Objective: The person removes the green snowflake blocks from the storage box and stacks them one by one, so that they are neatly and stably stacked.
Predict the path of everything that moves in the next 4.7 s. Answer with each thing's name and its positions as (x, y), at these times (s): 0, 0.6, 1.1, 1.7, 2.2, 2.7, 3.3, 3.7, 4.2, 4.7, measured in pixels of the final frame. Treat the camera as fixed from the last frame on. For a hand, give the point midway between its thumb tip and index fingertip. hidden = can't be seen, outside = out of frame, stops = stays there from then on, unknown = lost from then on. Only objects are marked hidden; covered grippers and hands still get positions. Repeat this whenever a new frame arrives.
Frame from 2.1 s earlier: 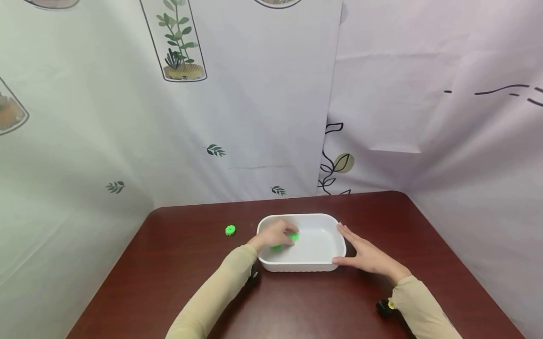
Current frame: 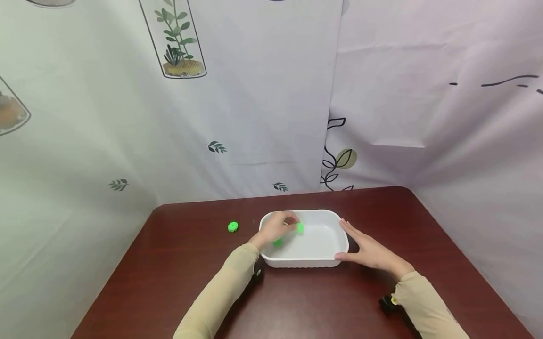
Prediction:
green snowflake block: (300, 228) (250, 200) (229, 208) (233, 221) stops
left hand: (295, 227) (244, 198) (220, 206) (223, 219) (225, 219) (222, 222) (225, 222) (224, 220) (246, 209) (276, 225)

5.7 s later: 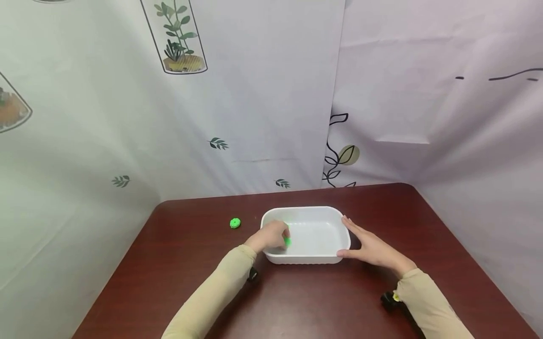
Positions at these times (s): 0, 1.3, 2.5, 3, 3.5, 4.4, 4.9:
green snowflake block: (288, 242) (298, 241) (276, 206) (243, 201) (233, 207) (233, 217) (233, 220)
left hand: (282, 246) (294, 239) (271, 204) (236, 198) (225, 204) (224, 215) (225, 217)

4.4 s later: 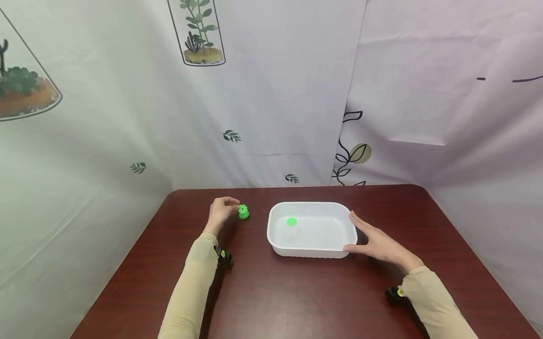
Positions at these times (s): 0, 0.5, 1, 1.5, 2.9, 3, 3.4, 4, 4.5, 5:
left hand: (234, 206) (235, 209) (235, 210) (242, 213) (241, 219) (241, 220) (243, 218) (242, 217) (243, 216) (238, 215)

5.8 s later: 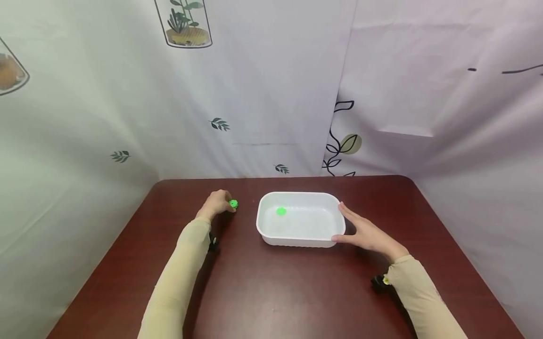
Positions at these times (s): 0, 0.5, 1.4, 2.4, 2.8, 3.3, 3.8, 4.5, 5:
left hand: (228, 205) (229, 204) (230, 204) (232, 204) (229, 204) (230, 204) (230, 204) (235, 200) (269, 202)

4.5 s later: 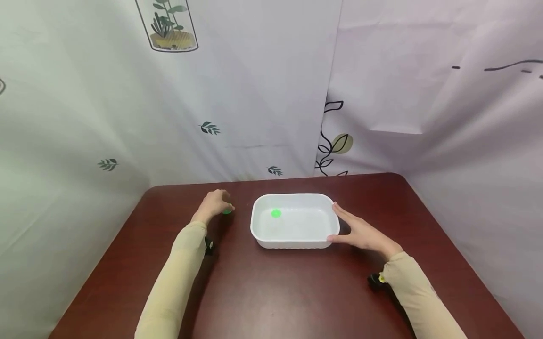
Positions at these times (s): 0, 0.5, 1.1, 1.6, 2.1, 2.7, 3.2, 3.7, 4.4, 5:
green snowflake block: (276, 214) (276, 214) (277, 214) (277, 216) (283, 223) (287, 224) (290, 222) (291, 224) (290, 206) (278, 186)
left hand: (228, 204) (262, 205) (270, 217) (269, 220) (278, 228) (282, 229) (287, 225) (288, 223) (287, 204) (273, 181)

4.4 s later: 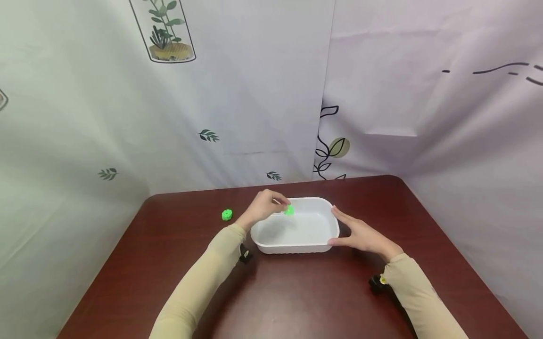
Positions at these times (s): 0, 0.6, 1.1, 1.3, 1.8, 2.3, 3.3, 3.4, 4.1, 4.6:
green snowflake block: (288, 210) (276, 190) (236, 187) (228, 192) (225, 205) (226, 210) stops
left hand: (286, 208) (271, 185) (231, 183) (222, 188) (217, 200) (218, 207) (224, 211) (224, 212) (224, 215) (224, 217)

